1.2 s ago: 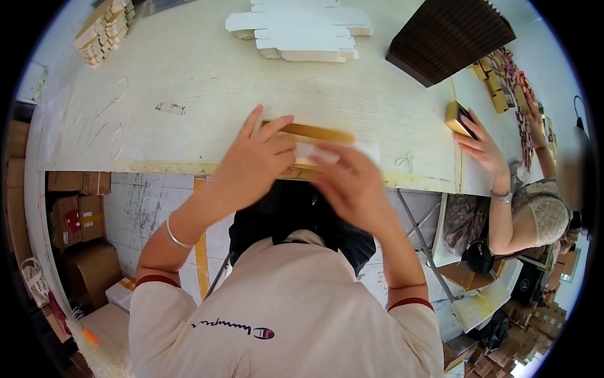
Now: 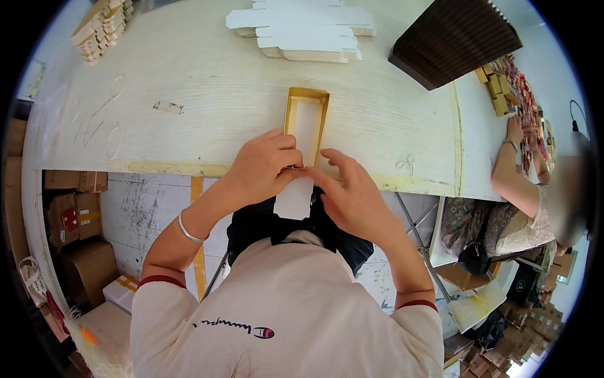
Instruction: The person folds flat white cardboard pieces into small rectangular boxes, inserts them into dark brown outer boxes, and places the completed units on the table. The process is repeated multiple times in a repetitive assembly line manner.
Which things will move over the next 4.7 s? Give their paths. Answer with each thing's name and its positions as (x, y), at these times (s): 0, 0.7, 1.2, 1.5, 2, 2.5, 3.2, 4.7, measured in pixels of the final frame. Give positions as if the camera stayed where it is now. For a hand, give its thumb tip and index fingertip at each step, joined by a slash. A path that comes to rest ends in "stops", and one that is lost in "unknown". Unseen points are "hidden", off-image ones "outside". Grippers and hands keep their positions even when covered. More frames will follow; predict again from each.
gold and white cardboard box: (305, 130) (309, 125) (310, 140) (299, 142) (297, 145) (313, 147) (311, 148) hidden
dark brown plastic insert tray: (479, 17) (479, 17) (479, 17) (479, 17) (479, 17) (499, 14) (377, 140) (311, 138)
left hand: (302, 174)/(296, 168) (302, 165)/(299, 154) (283, 178)/(280, 167) (287, 169)/(292, 131) (283, 166)/(300, 124) (297, 168)/(292, 111) (296, 169)/(293, 110) (301, 174)/(321, 113)
right hand: (322, 193)/(312, 169) (308, 175)/(311, 158) (340, 158)/(336, 139) (331, 176)/(329, 141) (321, 164)/(318, 120) (504, 37)/(510, 25) (418, 133)/(406, 121) (338, 172)/(326, 152)

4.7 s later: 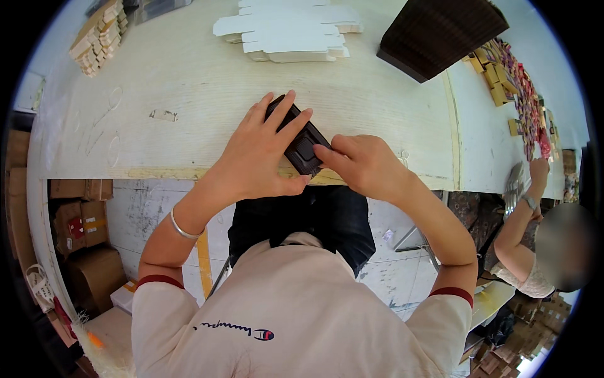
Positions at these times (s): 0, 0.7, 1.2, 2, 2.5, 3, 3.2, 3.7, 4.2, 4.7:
gold and white cardboard box: hidden hidden (298, 151) (292, 173) (297, 175) (328, 175) (329, 173) (339, 172) (327, 172) (326, 174)
dark brown plastic insert tray: (300, 138) (293, 140) (301, 137) (324, 170) (326, 170) (330, 167) (330, 164) (328, 166) (325, 166) (322, 169)
left hand: (292, 174)/(308, 113) (305, 182)/(302, 116) (278, 168)/(286, 98) (305, 187)/(309, 136) (314, 189)/(308, 140) (306, 191)/(317, 151) (306, 190)/(318, 148) (312, 192)/(324, 144) (317, 191)/(332, 144) (315, 195)/(339, 158)
right hand: (328, 170)/(314, 151) (298, 213)/(306, 145) (304, 186)/(316, 140) (305, 161)/(310, 146) (314, 152)/(316, 144) (347, 154)/(356, 143) (356, 157)/(362, 145) (352, 186)/(361, 157) (340, 196)/(354, 153) (332, 197)/(352, 152)

